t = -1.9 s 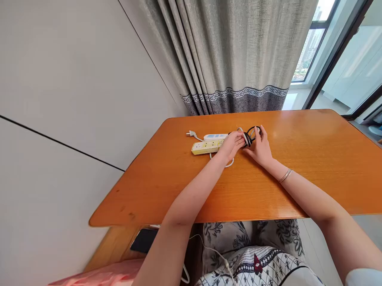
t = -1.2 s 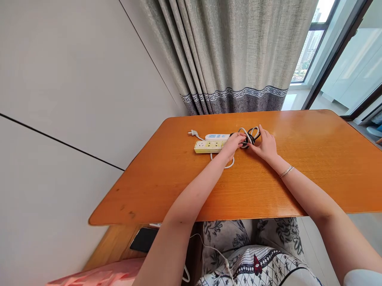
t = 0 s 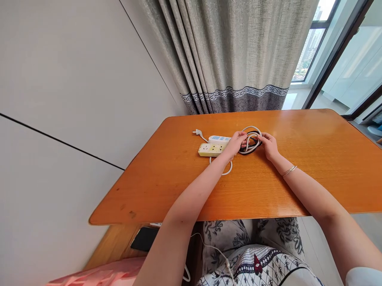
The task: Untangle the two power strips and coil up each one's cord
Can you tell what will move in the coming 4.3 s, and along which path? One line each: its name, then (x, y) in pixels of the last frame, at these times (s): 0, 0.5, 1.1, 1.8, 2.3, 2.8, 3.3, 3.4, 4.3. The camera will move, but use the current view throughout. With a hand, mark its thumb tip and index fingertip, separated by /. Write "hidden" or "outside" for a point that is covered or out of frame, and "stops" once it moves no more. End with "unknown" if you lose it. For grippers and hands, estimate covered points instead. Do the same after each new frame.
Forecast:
left hand: (247, 134)/(245, 134) (248, 134)/(251, 137) (250, 137)/(253, 137) (250, 141)/(251, 139) (259, 162)/(259, 160) (247, 155)/(248, 151) (246, 156)/(249, 157) (247, 156)/(250, 157) (249, 154)/(249, 152)
right hand: (256, 135)/(256, 136) (260, 131)/(259, 132) (253, 140)/(248, 137) (249, 150)/(244, 149) (268, 131)/(268, 118) unknown

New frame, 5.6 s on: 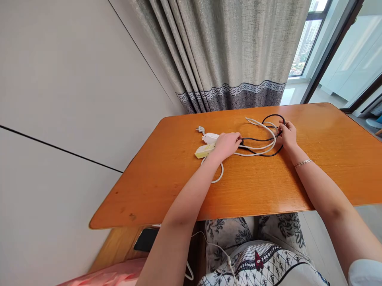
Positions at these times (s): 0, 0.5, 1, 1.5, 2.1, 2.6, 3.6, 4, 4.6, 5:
yellow power strip with black cord: (210, 149) (210, 149) (211, 148) (212, 148) (212, 149) (210, 128) (192, 123) (198, 125) (203, 129) (223, 140)
white power strip with white cord: (212, 138) (214, 138) (221, 133) (224, 134) stops
left hand: (240, 140)/(240, 140) (240, 143)/(241, 142) (231, 153)/(231, 142) (223, 155)/(226, 143) (223, 153)/(225, 143) (217, 135)/(212, 125) (198, 128)/(190, 118) (204, 130)/(196, 121) (207, 108)/(201, 107) (226, 114)/(224, 107)

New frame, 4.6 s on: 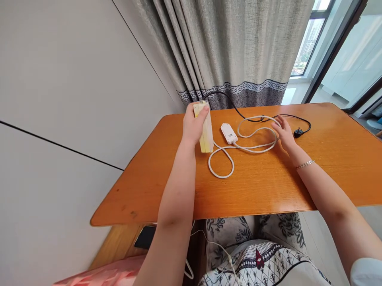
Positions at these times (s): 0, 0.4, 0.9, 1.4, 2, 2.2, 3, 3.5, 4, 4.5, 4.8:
yellow power strip with black cord: (205, 127) (225, 139) (241, 170) (228, 151) (227, 154) (229, 157) (239, 166) (239, 171) (218, 164) (211, 153) (220, 157)
white power strip with white cord: (229, 133) (228, 131) (226, 126) stops
left hand: (209, 106)/(203, 105) (230, 112)/(227, 105) (259, 173)/(254, 160) (216, 98)/(223, 111) (214, 97)/(223, 112) (232, 110)/(237, 123) (238, 121)/(245, 141) (247, 110)/(241, 141) (142, 87)/(159, 109) (145, 77)/(173, 114) (183, 89)/(208, 124)
right hand: (272, 123)/(275, 115) (255, 116)/(258, 101) (287, 90)/(273, 86) (258, 123)/(254, 120) (237, 152)/(240, 153) (233, 158)/(241, 157) (255, 127)/(248, 111) (253, 123)/(247, 123) (253, 127)/(243, 121) (247, 139)/(240, 130) (237, 162)/(231, 156)

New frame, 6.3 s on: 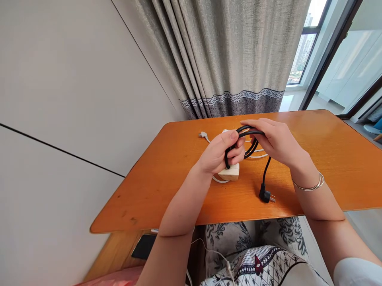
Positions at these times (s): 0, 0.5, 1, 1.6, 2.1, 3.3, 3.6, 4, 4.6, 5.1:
yellow power strip with black cord: (230, 171) (230, 171) (229, 172) (230, 170) (230, 170) (226, 169) (224, 163) (224, 167) (224, 169) (224, 173)
left hand: (242, 128)/(236, 147) (240, 118)/(232, 145) (229, 109)/(227, 145) (214, 104)/(221, 140) (211, 108)/(221, 139) (180, 102)/(201, 134) (174, 104)/(201, 132) (203, 126)/(223, 146) (234, 144)/(239, 137) (231, 130)/(235, 149)
right hand: (254, 132)/(238, 124) (247, 134)/(237, 127) (247, 127)/(245, 137) (246, 122)/(243, 136) (245, 119)/(245, 138) (230, 155)/(222, 141) (249, 151)/(239, 138) (239, 153)/(238, 161) (240, 169)/(235, 153) (250, 173)/(236, 139)

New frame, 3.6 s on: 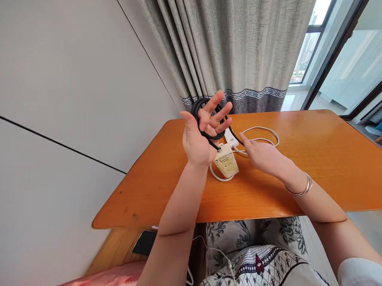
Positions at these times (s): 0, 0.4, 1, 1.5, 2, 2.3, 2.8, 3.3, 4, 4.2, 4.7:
yellow power strip with black cord: (226, 161) (227, 165) (227, 167) (228, 171) (229, 175) (231, 174) (233, 175) (228, 175) (224, 168) (221, 161) (228, 146)
left hand: (179, 100)/(205, 129) (208, 122)/(226, 144) (238, 142)/(243, 136) (236, 128)/(238, 147) (250, 143)/(241, 160) (242, 125)/(229, 148) (247, 127)/(237, 150) (247, 134)/(246, 146) (221, 103)/(222, 125) (208, 94)/(214, 119) (189, 97)/(196, 113)
right hand: (251, 150)/(241, 137) (242, 152)/(241, 159) (243, 168)/(238, 152) (254, 171)/(240, 137) (253, 141)/(250, 122) (247, 128)/(252, 96) (249, 123)/(254, 106) (244, 128)/(250, 112) (240, 140)/(241, 108) (217, 180)/(212, 152) (240, 152)/(232, 142)

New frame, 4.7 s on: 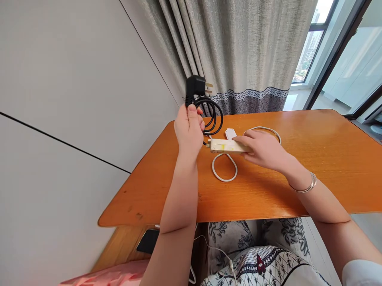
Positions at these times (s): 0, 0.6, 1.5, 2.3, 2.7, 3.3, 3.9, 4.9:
yellow power strip with black cord: (230, 146) (258, 139) (252, 131) (255, 130) (255, 130) (253, 130) (251, 131) (271, 116)
right hand: (242, 152)/(234, 142) (264, 116)/(281, 90) (251, 121)/(251, 119) (255, 116)/(255, 120) (255, 117)/(256, 120) (248, 128)/(250, 124) (247, 129)/(250, 124) (271, 112)/(275, 111)

